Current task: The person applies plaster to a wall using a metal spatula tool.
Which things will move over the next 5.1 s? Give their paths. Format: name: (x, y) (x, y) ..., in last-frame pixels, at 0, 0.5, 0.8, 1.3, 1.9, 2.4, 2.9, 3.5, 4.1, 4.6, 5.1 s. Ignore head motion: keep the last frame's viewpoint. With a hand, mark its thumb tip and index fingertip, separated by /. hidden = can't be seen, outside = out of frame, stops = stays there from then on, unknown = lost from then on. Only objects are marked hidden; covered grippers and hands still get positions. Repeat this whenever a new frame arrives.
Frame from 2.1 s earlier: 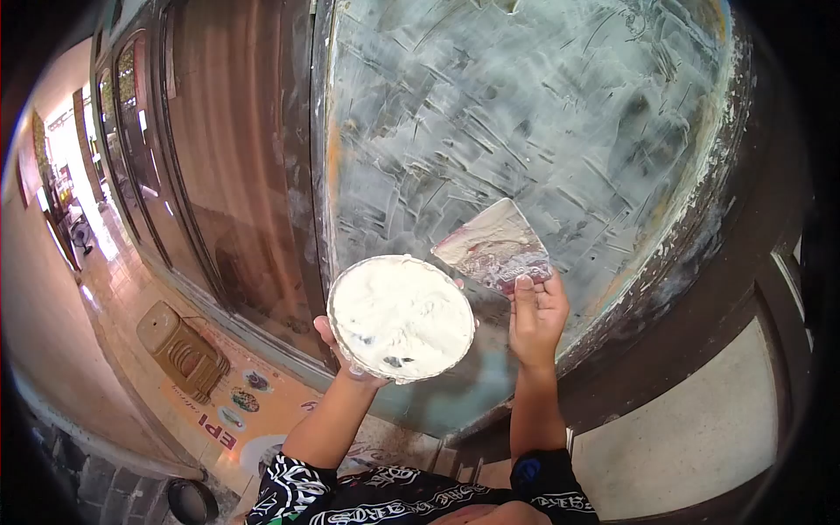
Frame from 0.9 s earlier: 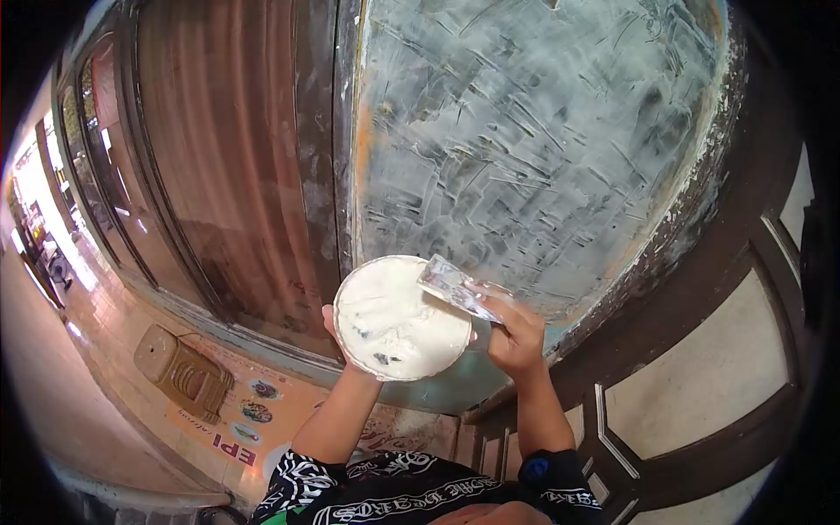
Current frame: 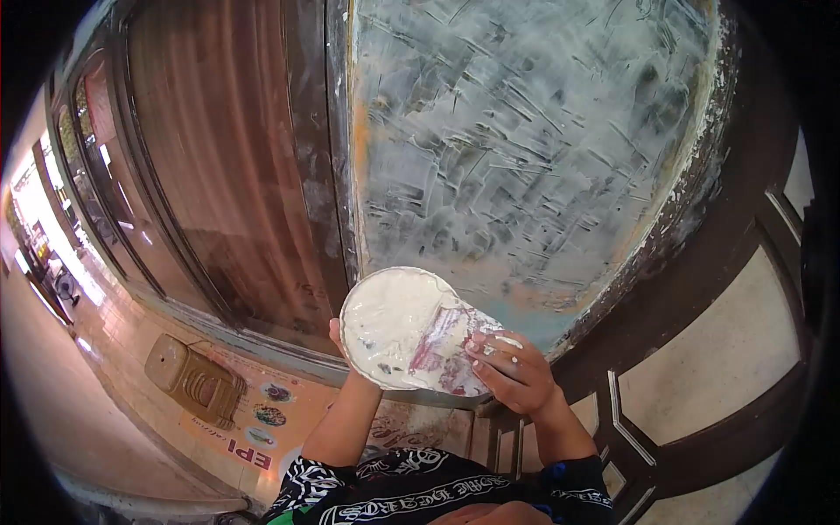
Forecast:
round dish of white plaster: (399, 328) (403, 332) (392, 326) (403, 333) (410, 338) (411, 340) (394, 314) (384, 294) (370, 294) (363, 291) (370, 295)
plaster-smeared red spatula: (455, 348) (485, 307) (506, 292) (482, 324) (473, 315) (473, 296) (499, 280) (383, 278) (367, 289) (386, 303) (396, 308)
left hand: (323, 321)/(379, 284) (327, 324)/(401, 285) (320, 320)/(404, 279) (327, 332)/(380, 292) (341, 328)/(394, 296) (341, 324)/(392, 298) (326, 307)/(386, 278) (299, 318)/(362, 256) (297, 316)/(356, 260) (287, 308)/(351, 255) (294, 310)/(358, 261)
right hand: (483, 372)/(477, 366) (510, 335)/(498, 325) (531, 314)/(522, 295) (501, 300)/(485, 293) (494, 293)/(479, 287) (496, 283)/(486, 273) (527, 289)/(523, 276) (435, 293)/(403, 276) (435, 311)/(381, 292) (464, 322)/(402, 310) (467, 324)/(414, 309)

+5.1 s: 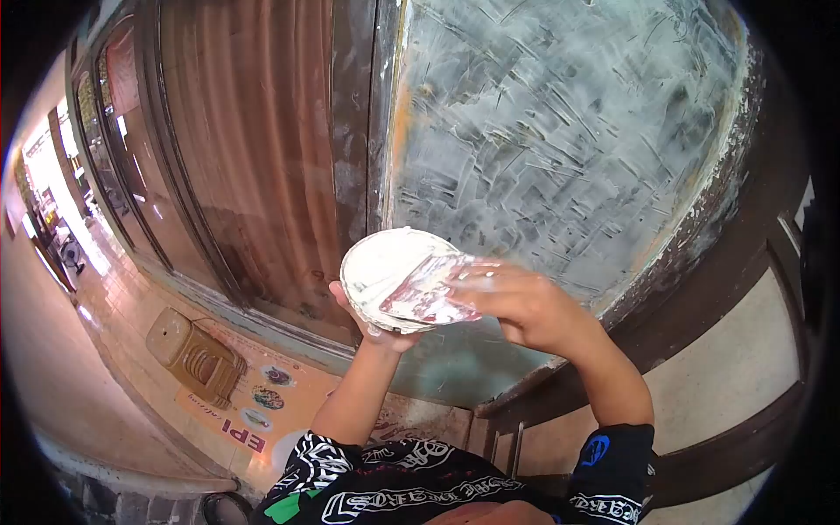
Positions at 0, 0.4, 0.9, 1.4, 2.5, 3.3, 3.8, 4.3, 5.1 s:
round dish of white plaster: (400, 278) (404, 284) (408, 291) (438, 284) (462, 272) (484, 268) (498, 266) (597, 194) (537, 115)
plaster-smeared red spatula: (433, 291) (444, 300) (448, 309) (478, 264) (528, 223) (548, 203) (554, 205) (671, 80) hidden
right hand: (501, 313)/(454, 292) (505, 319)/(457, 301) (513, 330)/(463, 317) (532, 281)/(508, 259) (562, 240)/(554, 224) (586, 228)/(576, 219) (593, 207)/(576, 196) (707, 108)/(700, 102) unknown

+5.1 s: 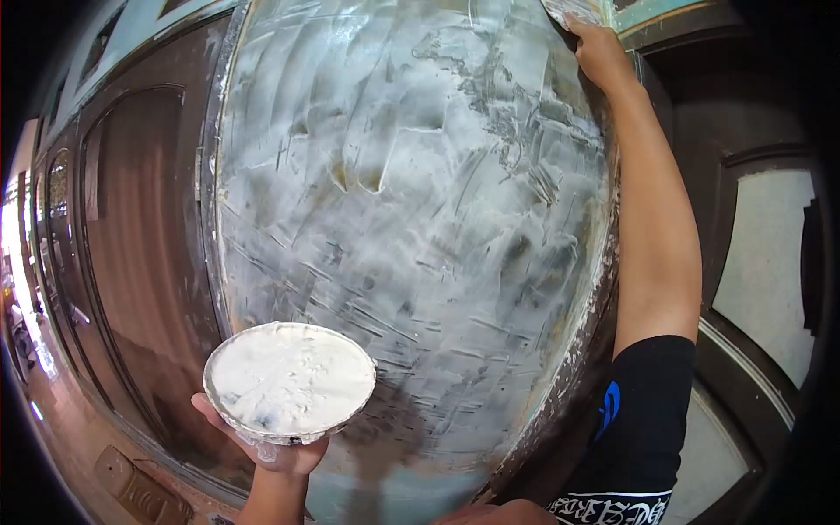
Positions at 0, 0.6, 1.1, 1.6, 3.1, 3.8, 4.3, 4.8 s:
round dish of white plaster: (290, 381) (287, 380) (288, 385) hidden (299, 454) (305, 468) (343, 488) (323, 487)
plaster-smeared red spatula: (571, 10) (574, 28) (570, 38) (577, 62) (578, 156) (525, 325) (415, 442) (374, 456)
right hand: (588, 39)/(570, 20) (594, 63)/(568, 37) (591, 71)/(565, 46) (595, 101)/(573, 73) (590, 205)/(576, 164) (531, 373)/(520, 342) (436, 459)/(433, 443) (397, 471)/(392, 459)

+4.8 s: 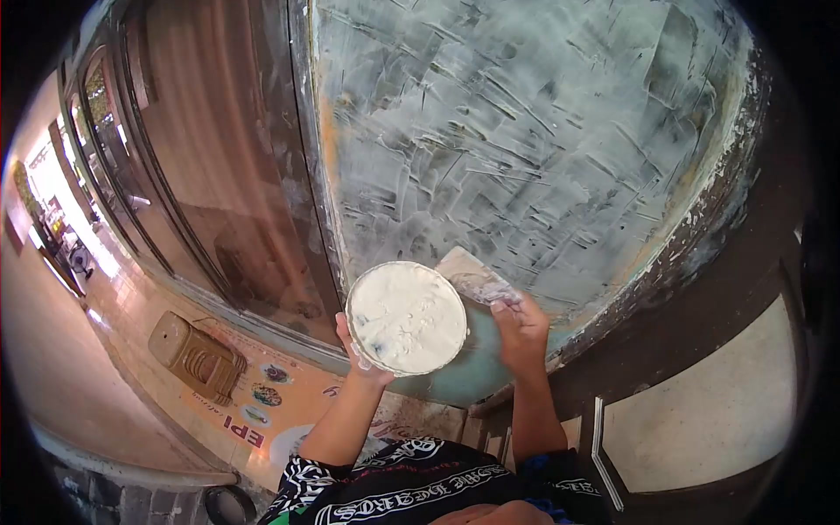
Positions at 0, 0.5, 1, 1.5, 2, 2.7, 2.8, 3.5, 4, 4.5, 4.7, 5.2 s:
round dish of white plaster: (406, 318) (372, 334) (373, 336) (364, 335) (377, 331) (382, 312) (384, 308) (396, 312) (397, 308) (453, 290) (457, 283) (427, 278)
plaster-smeared red spatula: (475, 280) (469, 296) (439, 327) (486, 298) (419, 337) (429, 328) (431, 323) (421, 313) (442, 301) (511, 221) (542, 196) hidden
left hand: (329, 314)/(393, 280) (303, 331)/(365, 291) (299, 331)/(345, 296) (287, 336)/(342, 294) (303, 323)/(361, 291) (310, 302)/(378, 271) (312, 298)/(381, 268) (320, 300)/(396, 270) (320, 295)/(394, 261) (362, 270)/(448, 240) (368, 266)/(454, 239) (339, 271)/(421, 234)
right hand: (499, 303)/(496, 286) (494, 325)/(480, 309) (475, 355)/(459, 344) (500, 317)/(499, 296) (474, 358)/(437, 349) (490, 343)/(444, 336) (489, 339)/(445, 331) (486, 331)/(440, 322) (502, 323)/(460, 313) (552, 237)/(544, 217) (586, 220)/(575, 195) unknown

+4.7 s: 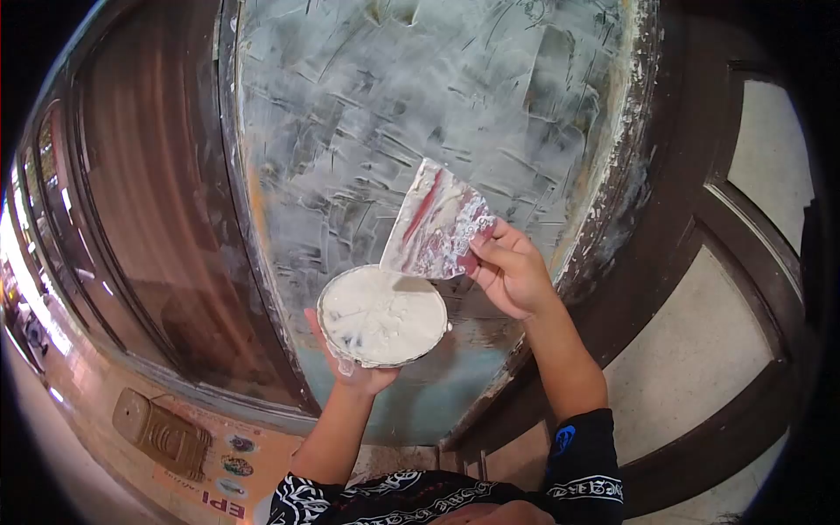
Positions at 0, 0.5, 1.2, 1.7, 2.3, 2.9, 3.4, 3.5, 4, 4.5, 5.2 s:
round dish of white plaster: (382, 316) (356, 317) (335, 301) (334, 296) (337, 301) (327, 315) (330, 322) (329, 322) (331, 332) (329, 341) (308, 362)
plaster-smeared red spatula: (436, 226) outside outside outside outside (589, 17) (580, 87) (593, 52) (576, 121) (558, 141) (534, 213)
left hand: (303, 313)/(372, 278) (279, 321)/(344, 279) (259, 317)/(317, 265) (257, 312)/(314, 259) (261, 312)/(319, 266) (254, 324)/(311, 280) (259, 327)/(316, 287) (257, 326)/(316, 287) (259, 336)/(319, 297) (258, 343)/(314, 306) (240, 365)/(296, 325)
right hand: (478, 237)/(465, 219) (620, 14)/outside outside outside (614, 30)/outside (605, 48)/(588, 14) (588, 130)/(574, 88) (609, 100)/(600, 56) (577, 169)/(569, 133) (556, 188)/(550, 155) (538, 259)/(540, 225)

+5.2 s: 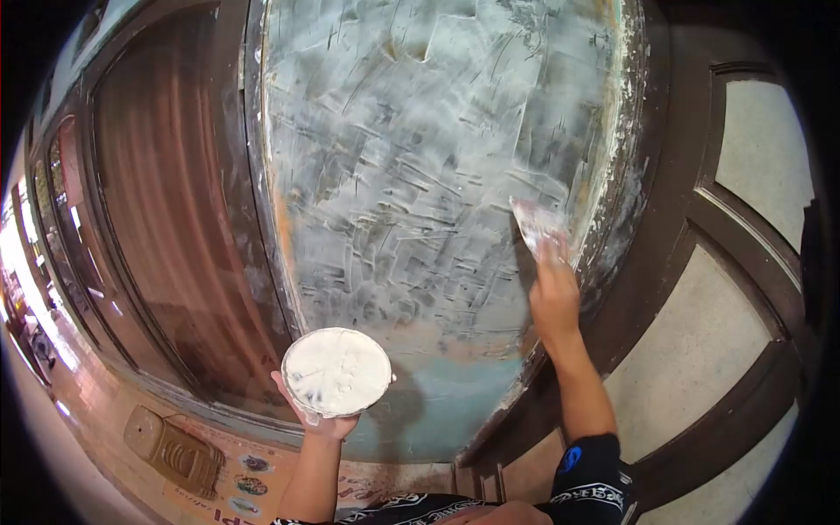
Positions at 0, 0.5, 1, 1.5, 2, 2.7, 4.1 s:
round dish of white plaster: (336, 373) (358, 387) (378, 399) (366, 400) (354, 403) (335, 401) (356, 396)
plaster-smeared red spatula: (539, 228) (449, 345) (424, 375) (415, 403) (460, 391) (449, 370) (354, 386)
right hand: (545, 270)/(545, 239) (472, 361)/(468, 348) (450, 392)/(439, 379) (450, 425)/(433, 418) (483, 387)/(479, 382) (464, 381)/(466, 385) (344, 366)/(348, 354)

